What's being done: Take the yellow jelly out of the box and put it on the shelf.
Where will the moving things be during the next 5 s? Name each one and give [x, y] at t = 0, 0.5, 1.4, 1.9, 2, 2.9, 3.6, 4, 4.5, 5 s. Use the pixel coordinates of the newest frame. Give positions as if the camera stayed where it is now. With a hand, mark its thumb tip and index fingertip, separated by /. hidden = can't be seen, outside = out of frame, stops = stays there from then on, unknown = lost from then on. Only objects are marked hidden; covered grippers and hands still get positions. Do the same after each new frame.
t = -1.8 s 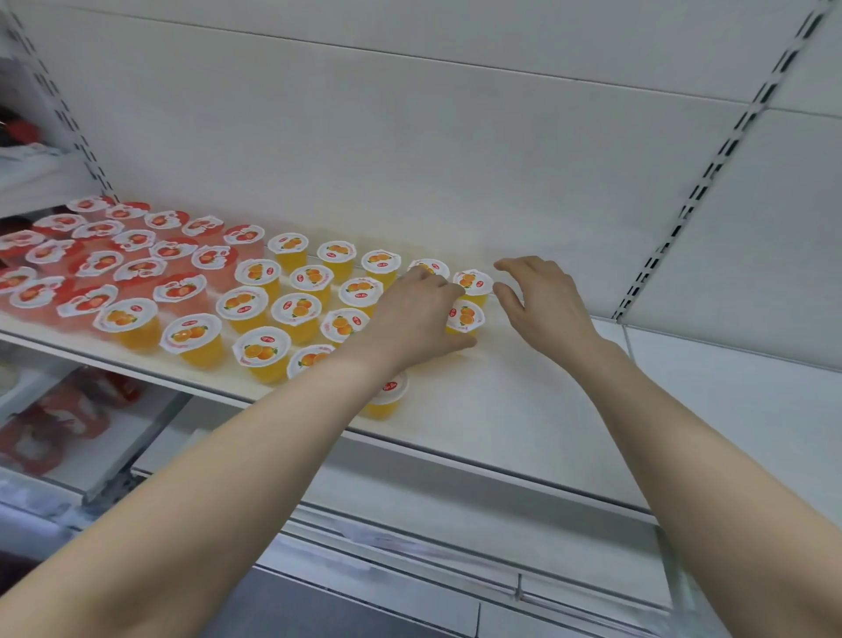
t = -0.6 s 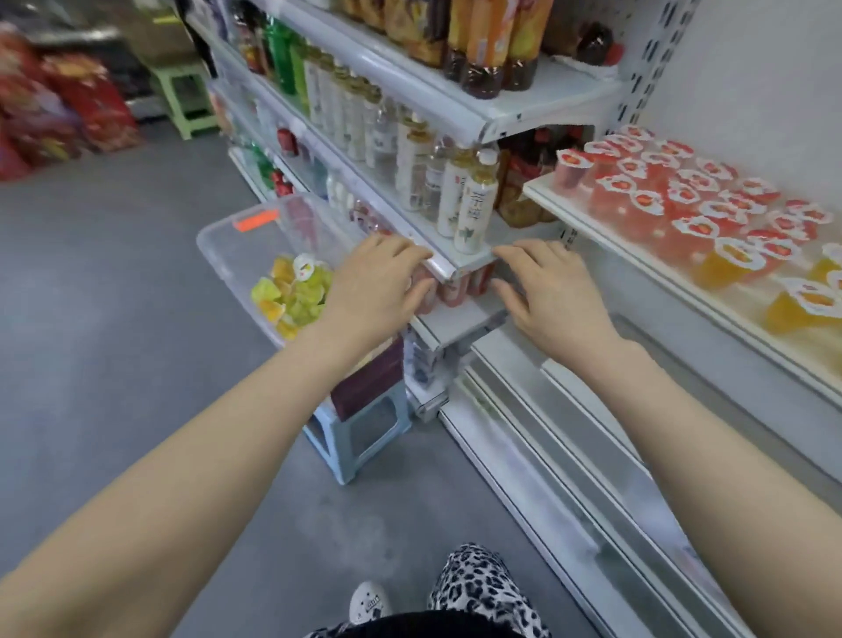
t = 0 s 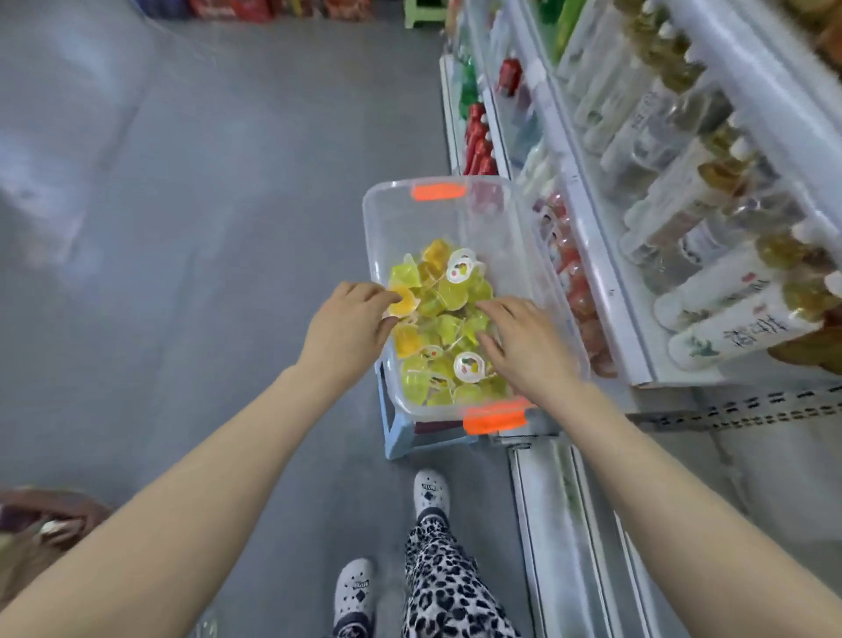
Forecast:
yellow jelly cup: [401, 303] [400, 301] [465, 316] [468, 320] [470, 315] [600, 413] hidden hidden hidden hidden
yellow jelly cup: hidden hidden hidden hidden hidden [477, 356] outside hidden hidden hidden
left hand: [390, 321]/[392, 301] [385, 276]/[382, 264] [416, 268]/[423, 251] [427, 276]/[437, 267] [431, 271]/[438, 261] [493, 392]/[485, 339] outside unknown
right hand: [480, 335]/[481, 310] [422, 307]/[390, 282] [468, 323]/[461, 310] [474, 321]/[465, 309] [472, 317]/[468, 303] [573, 407]/[602, 397] unknown

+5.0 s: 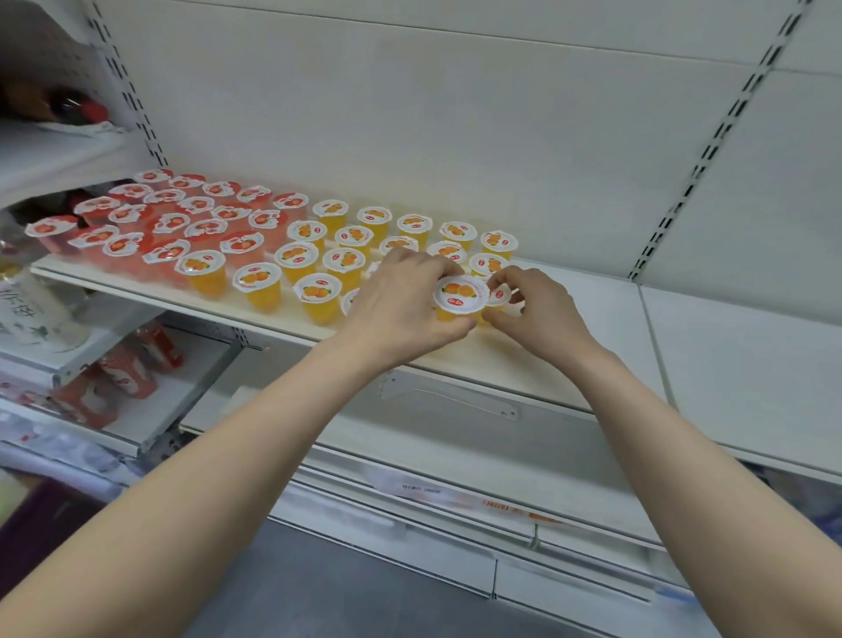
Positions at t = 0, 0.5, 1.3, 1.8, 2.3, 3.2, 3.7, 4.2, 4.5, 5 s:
yellow jelly cup: [460, 297] [482, 333] [473, 335] stops
left hand: [473, 316]/[458, 275] [496, 350]/[473, 307] [357, 284]/[349, 252] outside outside outside outside outside outside outside
right hand: [485, 314]/[487, 292] [506, 299]/[496, 286] [434, 273]/[432, 246] [69, 321]/[91, 287] outside outside outside outside outside outside

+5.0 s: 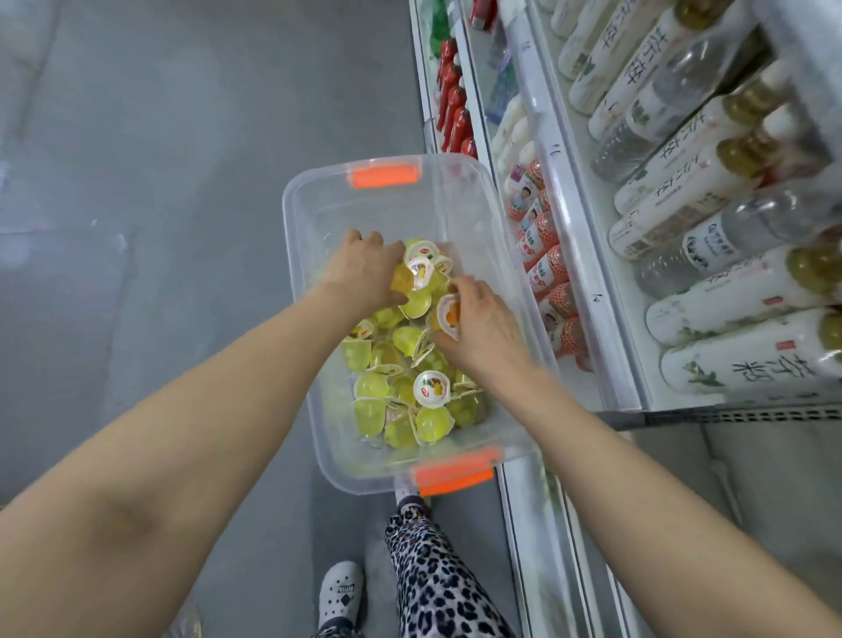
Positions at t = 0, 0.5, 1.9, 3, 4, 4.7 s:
yellow jelly cup: [447, 316] [506, 483] hidden hidden hidden hidden
yellow jelly cup: [401, 278] [395, 351] hidden hidden hidden hidden
left hand: [404, 297]/[392, 257] [413, 411]/[418, 339] unknown
right hand: [434, 334]/[452, 292] [480, 451]/[518, 413] unknown

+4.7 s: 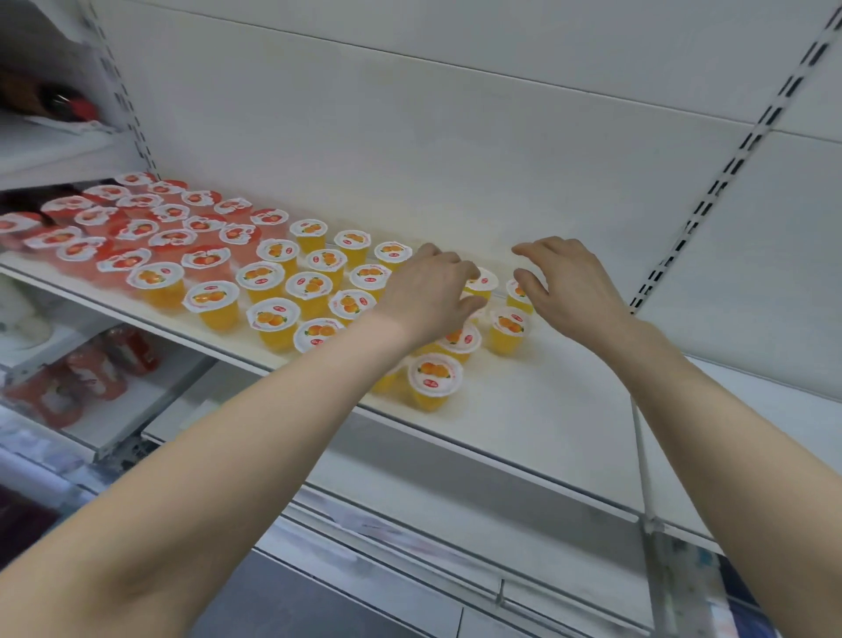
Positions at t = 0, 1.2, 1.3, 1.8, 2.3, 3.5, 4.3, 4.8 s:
green jelly cup: hidden hidden hidden outside outside outside outside [1, 369]
left hand: [486, 292]/[475, 265] outside outside outside outside outside outside outside
right hand: [523, 270]/[518, 250] outside outside outside outside outside outside [40, 378]/[72, 347]

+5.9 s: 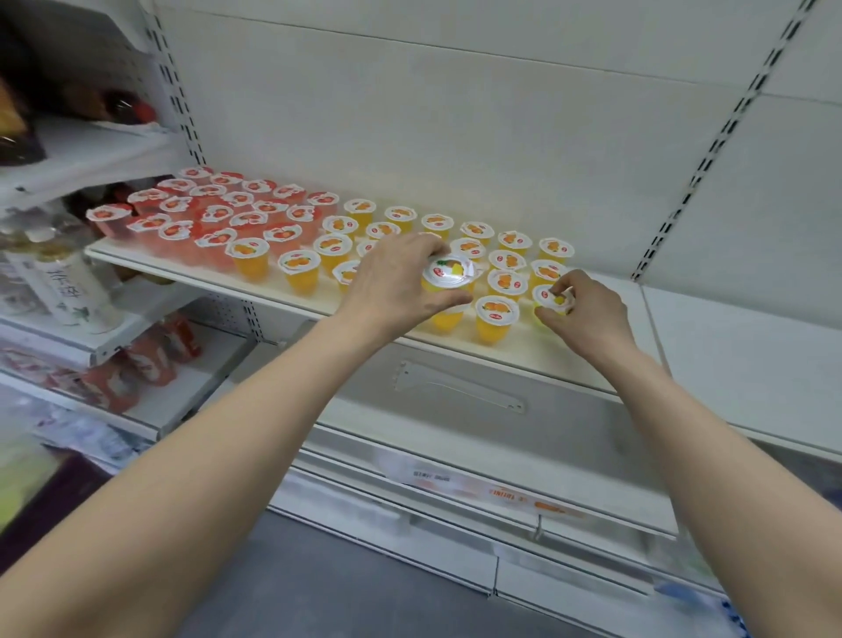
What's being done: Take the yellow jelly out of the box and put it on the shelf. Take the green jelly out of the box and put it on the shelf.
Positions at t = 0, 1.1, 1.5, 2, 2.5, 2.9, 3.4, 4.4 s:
green jelly cup: [449, 274] [551, 330] [547, 337] stops
left hand: [472, 297]/[446, 250] [575, 350]/[545, 307] [562, 356]/[547, 301] [416, 302]/[411, 276] [71, 347]/[68, 315] outside outside outside
right hand: [540, 309]/[555, 295] [605, 300]/[594, 264] [593, 290]/[591, 255] [481, 279]/[481, 245] [187, 316]/[178, 276] outside outside outside

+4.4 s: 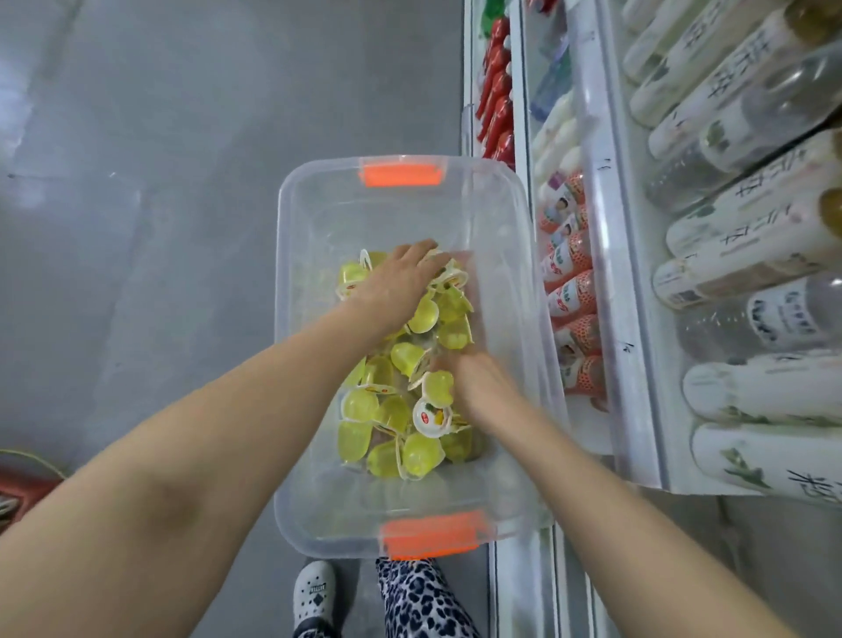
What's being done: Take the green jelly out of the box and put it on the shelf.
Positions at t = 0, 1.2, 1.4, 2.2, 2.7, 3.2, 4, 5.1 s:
green jelly cup: hidden [512, 509] outside hidden hidden hidden hidden hidden
green jelly cup: [438, 262] [421, 418] [444, 576] hidden hidden hidden hidden hidden
left hand: [412, 284]/[444, 250] [435, 478]/[419, 395] outside/[438, 568] unknown
right hand: [448, 384]/[428, 361] [482, 534]/[515, 494] outside unknown

